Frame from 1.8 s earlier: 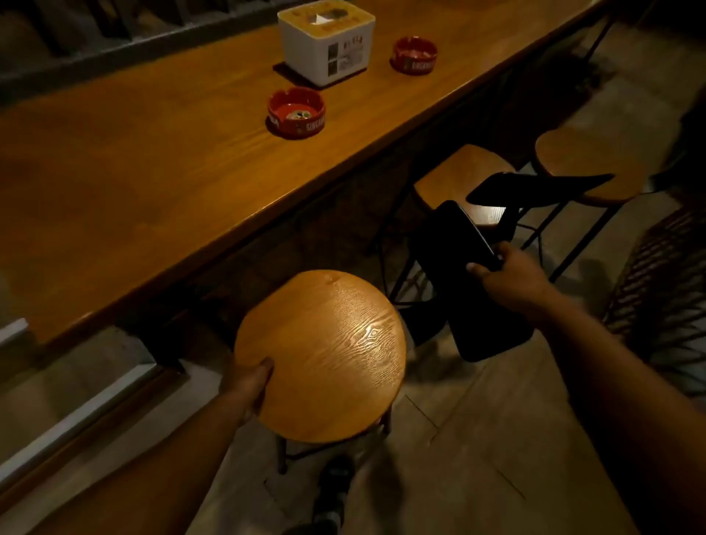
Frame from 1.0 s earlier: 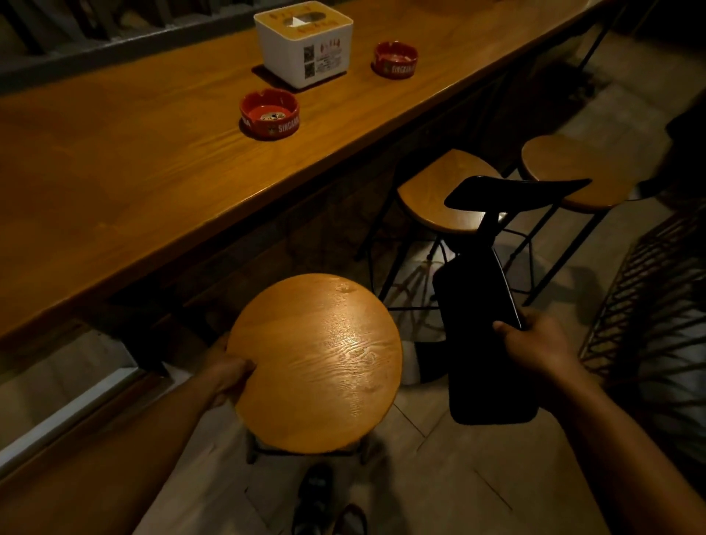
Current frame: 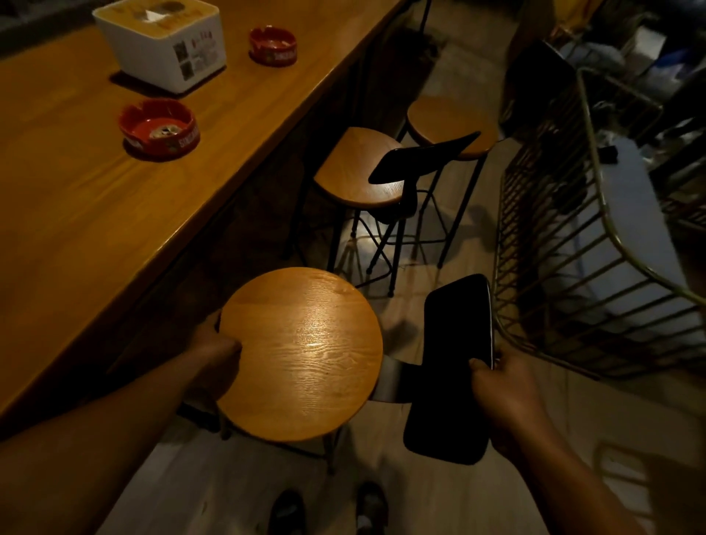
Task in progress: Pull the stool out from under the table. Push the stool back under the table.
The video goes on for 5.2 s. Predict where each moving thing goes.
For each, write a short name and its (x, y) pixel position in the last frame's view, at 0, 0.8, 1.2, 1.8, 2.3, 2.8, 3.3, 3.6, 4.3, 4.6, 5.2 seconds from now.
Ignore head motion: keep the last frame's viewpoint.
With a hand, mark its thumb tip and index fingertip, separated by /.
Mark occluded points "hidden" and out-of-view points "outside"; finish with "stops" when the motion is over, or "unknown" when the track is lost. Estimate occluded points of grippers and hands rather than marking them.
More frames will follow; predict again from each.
wooden bar stool with black backrest: (301, 353) (302, 352) (289, 351) (293, 363) (279, 372) stops
wooden bar stool with black backrest: (361, 167) (361, 167) (361, 167) (361, 167) (360, 166) (345, 178) (346, 181) (343, 192) (343, 208) (337, 215) (336, 220)
left hand: (238, 347)/(221, 312) (543, 406)/(495, 364) (450, 452)/(447, 401) (509, 445)/(465, 414) (468, 225)/(435, 192) (418, 160)/(408, 130) (407, 157)/(406, 159) (422, 170)/(421, 174) (471, 183)/(465, 181) (467, 186)/(458, 181) (494, 91)/(470, 81)
right hand: (470, 362)/(469, 350) (507, 337)/(464, 308) (467, 325)/(458, 326) (500, 348)/(465, 350) (509, 180)/(492, 166) (472, 154)/(452, 133) (463, 152)/(453, 153) (471, 154)/(460, 157) (478, 147)/(466, 151) (469, 142)/(461, 146) (506, 78)/(491, 66)

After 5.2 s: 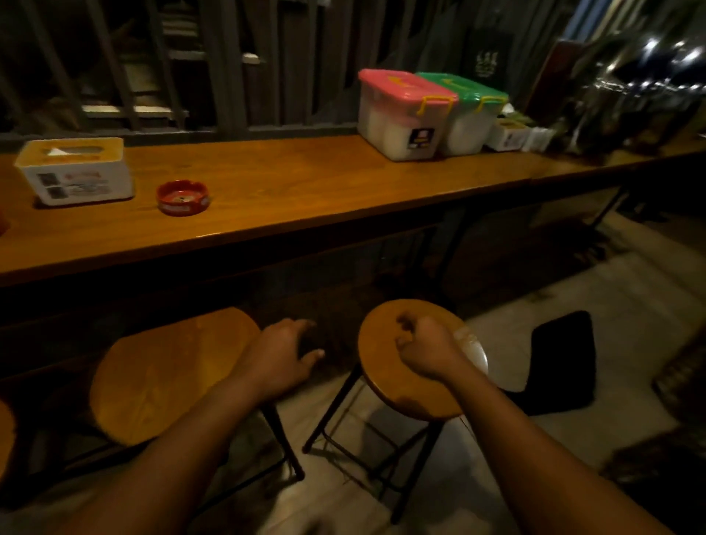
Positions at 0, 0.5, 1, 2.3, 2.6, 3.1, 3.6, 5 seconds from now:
wooden bar stool with black backrest: (421, 360) (427, 355) (425, 354) (405, 306) (435, 300) (419, 313) (380, 297) (348, 285)
left hand: (325, 351)/(314, 319) (398, 342)/(376, 319) (400, 357)/(360, 339) (411, 317)/(397, 306) (496, 321)/(462, 324) (454, 402)/(454, 381) (389, 353)/(396, 343) (357, 284)/(359, 279)
right hand: (402, 341)/(397, 312) (555, 340)/(591, 310) (576, 339)/(576, 331) (484, 305)/(486, 293) (485, 326)/(484, 336) (508, 352)/(498, 343) (475, 327)/(471, 314) (436, 262)/(422, 267)

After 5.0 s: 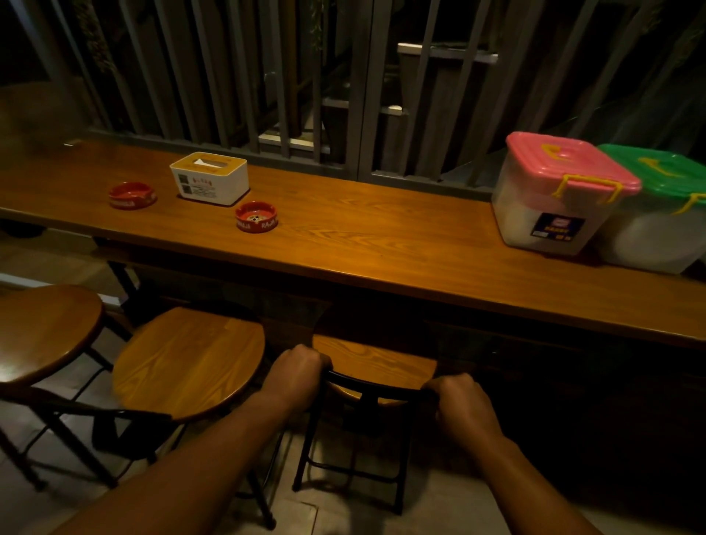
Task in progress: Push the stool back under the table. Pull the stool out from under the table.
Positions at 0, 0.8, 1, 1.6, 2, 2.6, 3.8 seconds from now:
wooden bar stool with black backrest: (190, 362) (190, 362) (190, 362) (176, 358) (177, 355) (207, 330) (200, 324)
left hand: (317, 368)/(331, 363) (287, 388)/(303, 360) (200, 404)/(203, 353) outside/(28, 389) (16, 387)/(32, 388) (72, 352)/(78, 346) (50, 333)/(79, 306)
right hand: (443, 399)/(422, 394) (364, 407)/(356, 371) (235, 410)/(238, 371) (99, 424)/(99, 414) (112, 441)/(102, 427) (168, 392)/(160, 370) (120, 346)/(126, 335)

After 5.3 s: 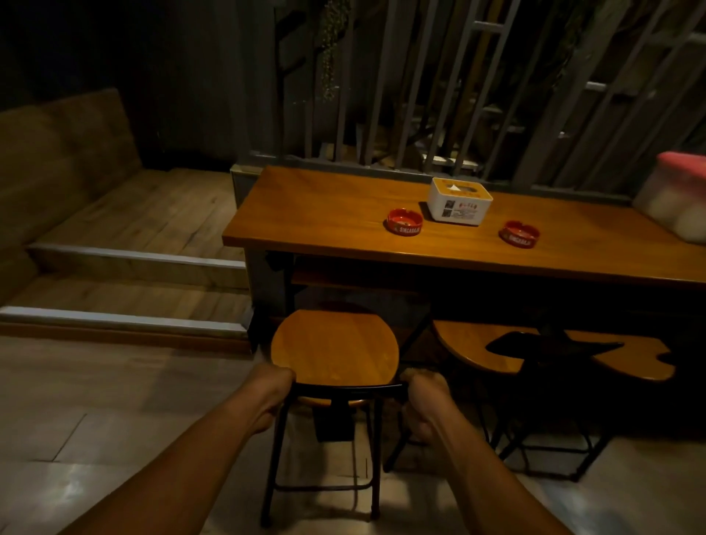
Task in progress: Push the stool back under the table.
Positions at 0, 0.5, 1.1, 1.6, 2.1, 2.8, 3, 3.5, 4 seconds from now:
wooden bar stool with black backrest: (335, 352) (338, 366) (353, 375) (351, 356) (350, 328) (354, 315) stops
left hand: (288, 382)/(299, 374) (334, 427)/(322, 407) (315, 442)/(310, 447) (311, 402)/(310, 402) (303, 357)/(309, 361) (314, 336)/(321, 337) (344, 339)/(348, 322) (359, 336)/(365, 337) (362, 331)/(369, 330)
right hand: (404, 378)/(402, 377) (381, 401)/(394, 416) (425, 443)/(420, 443) (407, 401)/(404, 410) (396, 356)/(396, 356) (404, 338)/(397, 338) (422, 342)/(403, 330) (521, 341)/(516, 334) (522, 339)/(516, 338)

